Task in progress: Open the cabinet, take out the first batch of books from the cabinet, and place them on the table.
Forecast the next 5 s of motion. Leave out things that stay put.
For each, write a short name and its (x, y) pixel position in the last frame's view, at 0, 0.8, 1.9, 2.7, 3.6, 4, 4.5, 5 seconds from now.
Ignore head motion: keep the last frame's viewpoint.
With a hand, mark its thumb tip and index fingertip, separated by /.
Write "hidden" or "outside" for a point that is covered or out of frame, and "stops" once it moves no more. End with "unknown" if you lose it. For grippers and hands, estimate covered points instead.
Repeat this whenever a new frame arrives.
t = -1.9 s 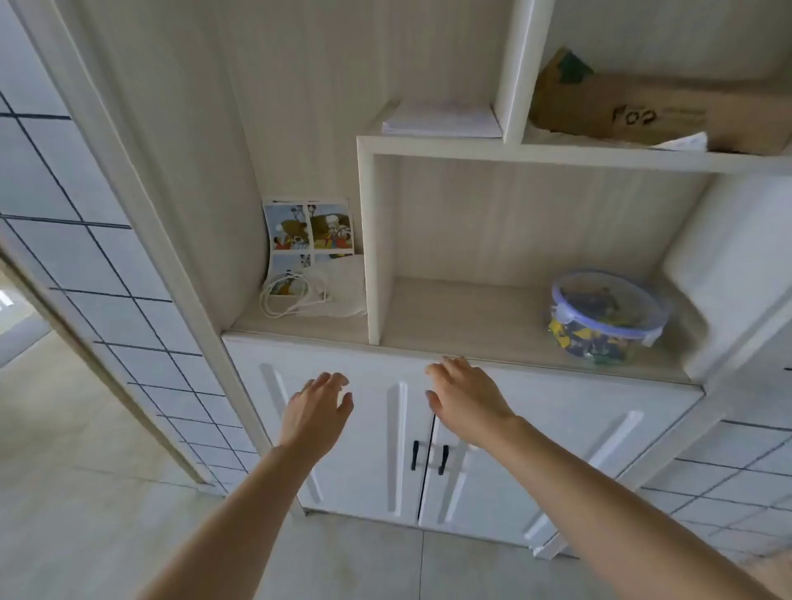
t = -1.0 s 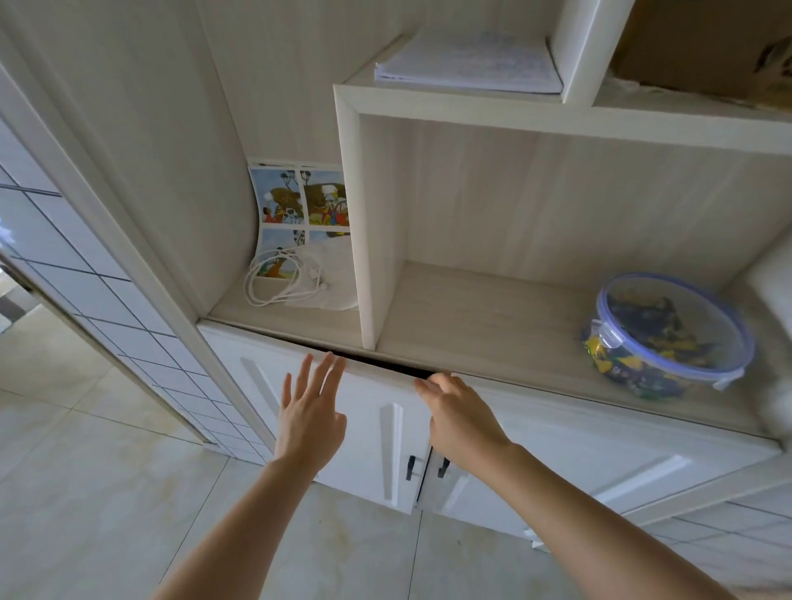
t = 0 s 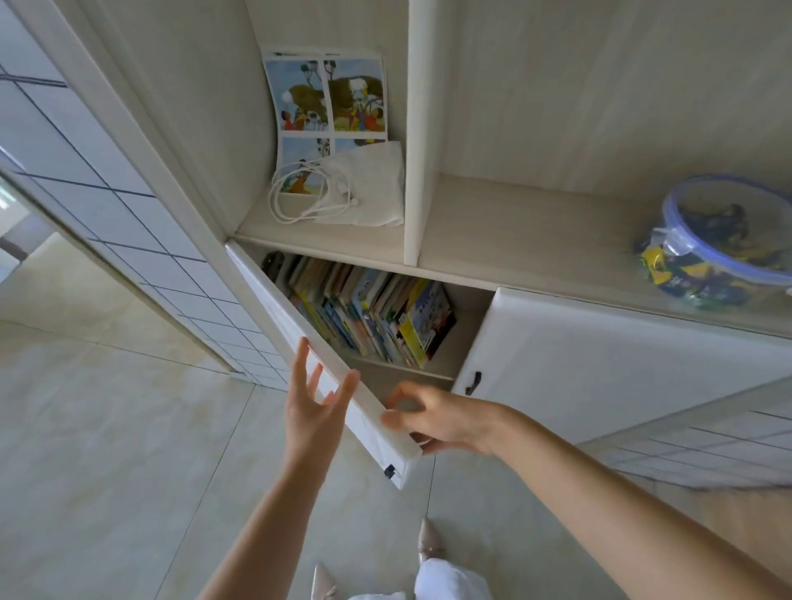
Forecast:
white cabinet door with black handle: (340, 384) (239, 398) (202, 409) (239, 370) stops
left hand: (357, 371)/(303, 332) (131, 447)/(139, 405) (168, 369)/(184, 346) (394, 353)/(379, 335) (417, 342)/(397, 325) (417, 336)/(393, 322) (420, 352)/(392, 334) (430, 349)/(392, 325)
right hand: (376, 417)/(381, 416) (74, 518)/(142, 466) (277, 404)/(280, 396) (392, 309)/(404, 317) (388, 298)/(404, 311) (389, 309)/(396, 320) (402, 317)/(424, 302) (404, 314)/(414, 314)

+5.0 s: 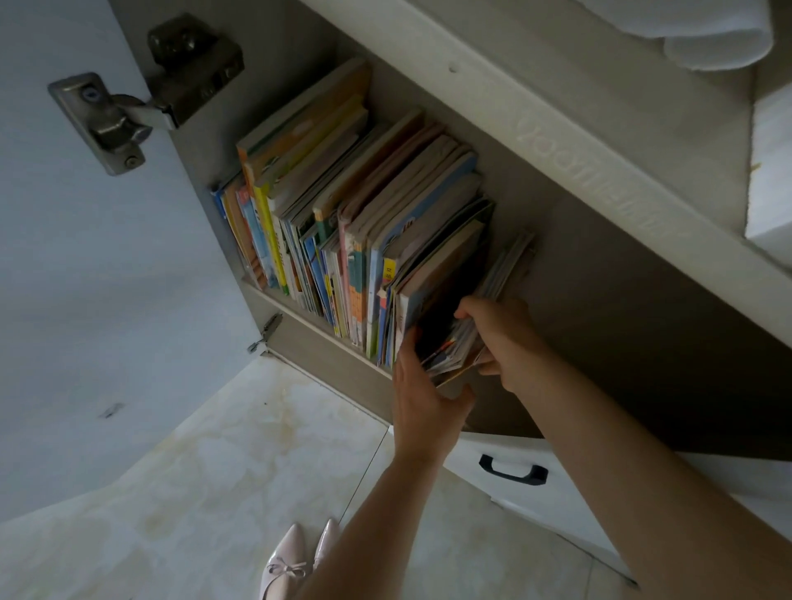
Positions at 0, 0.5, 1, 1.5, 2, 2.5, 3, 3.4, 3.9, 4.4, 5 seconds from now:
stack of books with snowy chicken cover: (480, 312) (490, 325) (437, 382) (389, 398) (365, 402) (299, 598) hidden hidden hidden hidden hidden
left hand: (474, 390)/(421, 319) (478, 389)/(450, 337) (422, 439)/(406, 394) (353, 448)/(346, 415) (338, 453)/(322, 406) (186, 595)/(162, 554) unknown
right hand: (456, 310)/(469, 314) (470, 318)/(492, 318) (402, 390)/(425, 378) (429, 359)/(428, 312) (417, 404)/(420, 355) (390, 479)/(379, 443) unknown

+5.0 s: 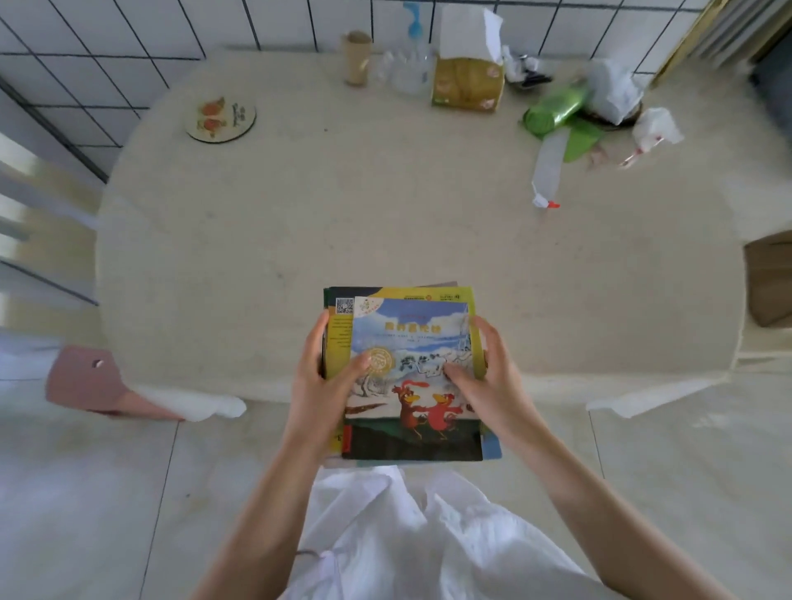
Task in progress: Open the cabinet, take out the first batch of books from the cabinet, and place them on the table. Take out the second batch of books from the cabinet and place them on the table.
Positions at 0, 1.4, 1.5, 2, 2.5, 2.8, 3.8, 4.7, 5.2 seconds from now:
stack of books with snowy chicken cover: (403, 374) (338, 236) (334, 221) (349, 216) (342, 212) (344, 212) (346, 209) (359, 265) hidden
left hand: (371, 355)/(333, 310) (317, 285)/(313, 263) (322, 276)/(314, 250) (338, 246)/(325, 243) (331, 244)/(313, 237) (330, 243)/(315, 233) (324, 236)/(308, 219) (480, 499)/(498, 497) outside
right hand: (447, 364)/(469, 317) (390, 288)/(393, 270) (390, 277)/(395, 245) (393, 242)/(399, 243) (383, 238)/(392, 237) (394, 247)/(407, 228) (401, 251)/(415, 234) (502, 588)/(532, 574) outside

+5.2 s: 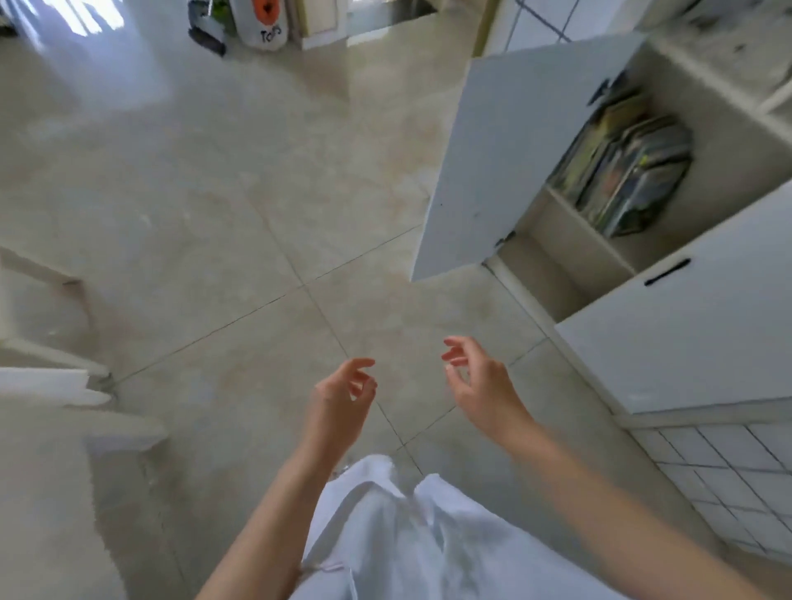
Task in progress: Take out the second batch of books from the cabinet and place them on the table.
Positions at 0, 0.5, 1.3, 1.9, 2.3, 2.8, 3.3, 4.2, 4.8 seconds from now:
stack of books with blue-green children cover: (643, 188) (643, 188) (643, 188) (662, 179) (665, 182) (670, 191) (681, 209) (654, 201) (629, 212)
left hand: (371, 385)/(377, 370) (522, 231)/(528, 225) (647, 179)/(644, 171) (657, 177)/(647, 166) (657, 186)/(646, 170) (657, 209)/(646, 186) (664, 222)/(653, 202) (640, 212)/(631, 194) (622, 214)/(611, 203)
right hand: (449, 363)/(445, 342) (602, 256)/(607, 246) (702, 145)/(698, 149) (668, 141)/(663, 171) (659, 140)/(649, 170) (675, 174)/(669, 181) (679, 194)/(683, 200) (656, 175)/(656, 184) (650, 209)/(671, 187)

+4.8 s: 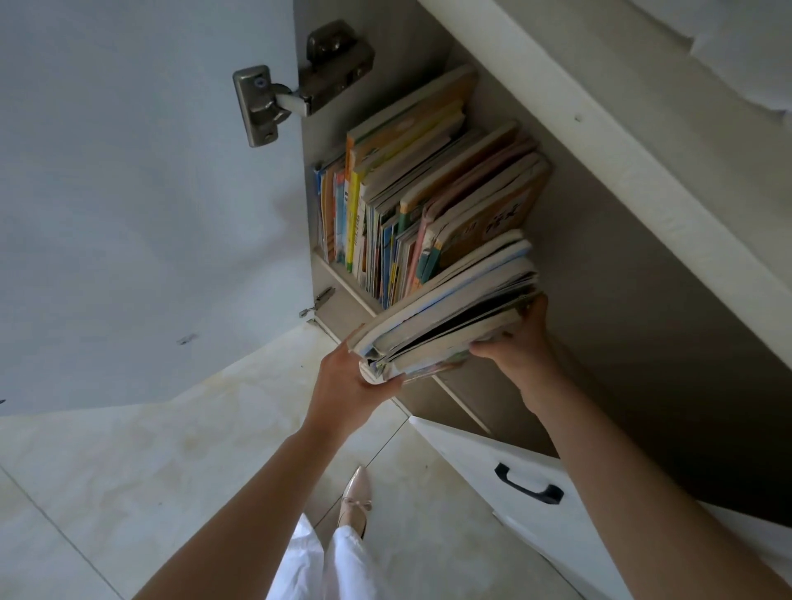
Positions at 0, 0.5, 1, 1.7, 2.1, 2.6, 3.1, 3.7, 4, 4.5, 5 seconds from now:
stack of books with blue-green children cover: (445, 309) (407, 319) (383, 327) (192, 595) hidden hidden hidden hidden hidden hidden hidden
left hand: (405, 376)/(387, 336) (371, 377)/(356, 332) (346, 384)/(339, 342) outside/(32, 518) unknown
right hand: (464, 345)/(504, 286) (446, 359)/(476, 311) (429, 364)/(446, 320) outside/(399, 464) unknown

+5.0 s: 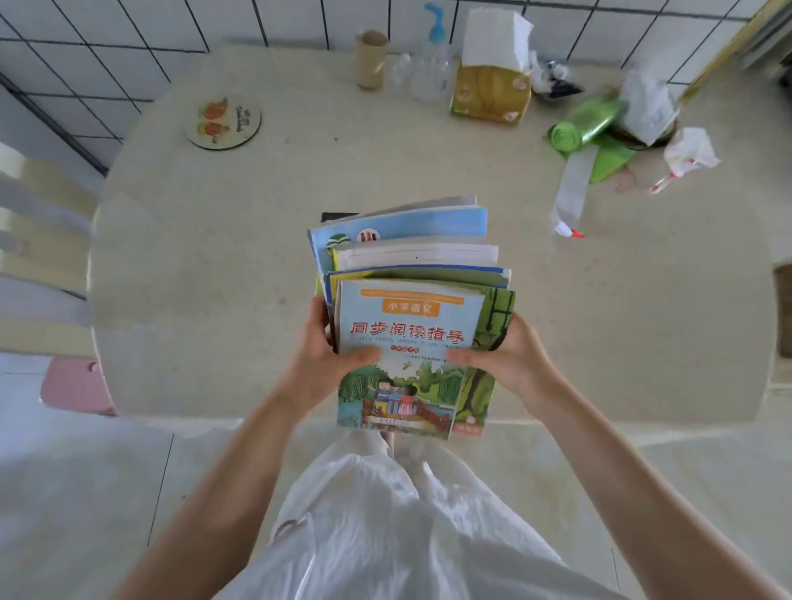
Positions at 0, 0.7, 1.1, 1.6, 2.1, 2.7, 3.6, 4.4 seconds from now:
stack of books with blue-green children cover: (412, 328) (414, 346) (416, 347) (413, 341) (401, 283) (378, 273) (375, 265) (375, 265)
left hand: (378, 355)/(356, 306) (375, 372)/(354, 341) (379, 367)/(353, 342) (382, 362)/(360, 335) (378, 299)/(341, 272) (353, 261)/(318, 229) (346, 252)/(331, 248) (348, 248)/(321, 225)
right hand: (447, 365)/(456, 321) (444, 367)/(462, 330) (435, 385)/(447, 351) (440, 365)/(460, 336) (442, 288)/(452, 272) (408, 275)/(424, 231) (392, 262)/(420, 248) (432, 263)/(450, 246)

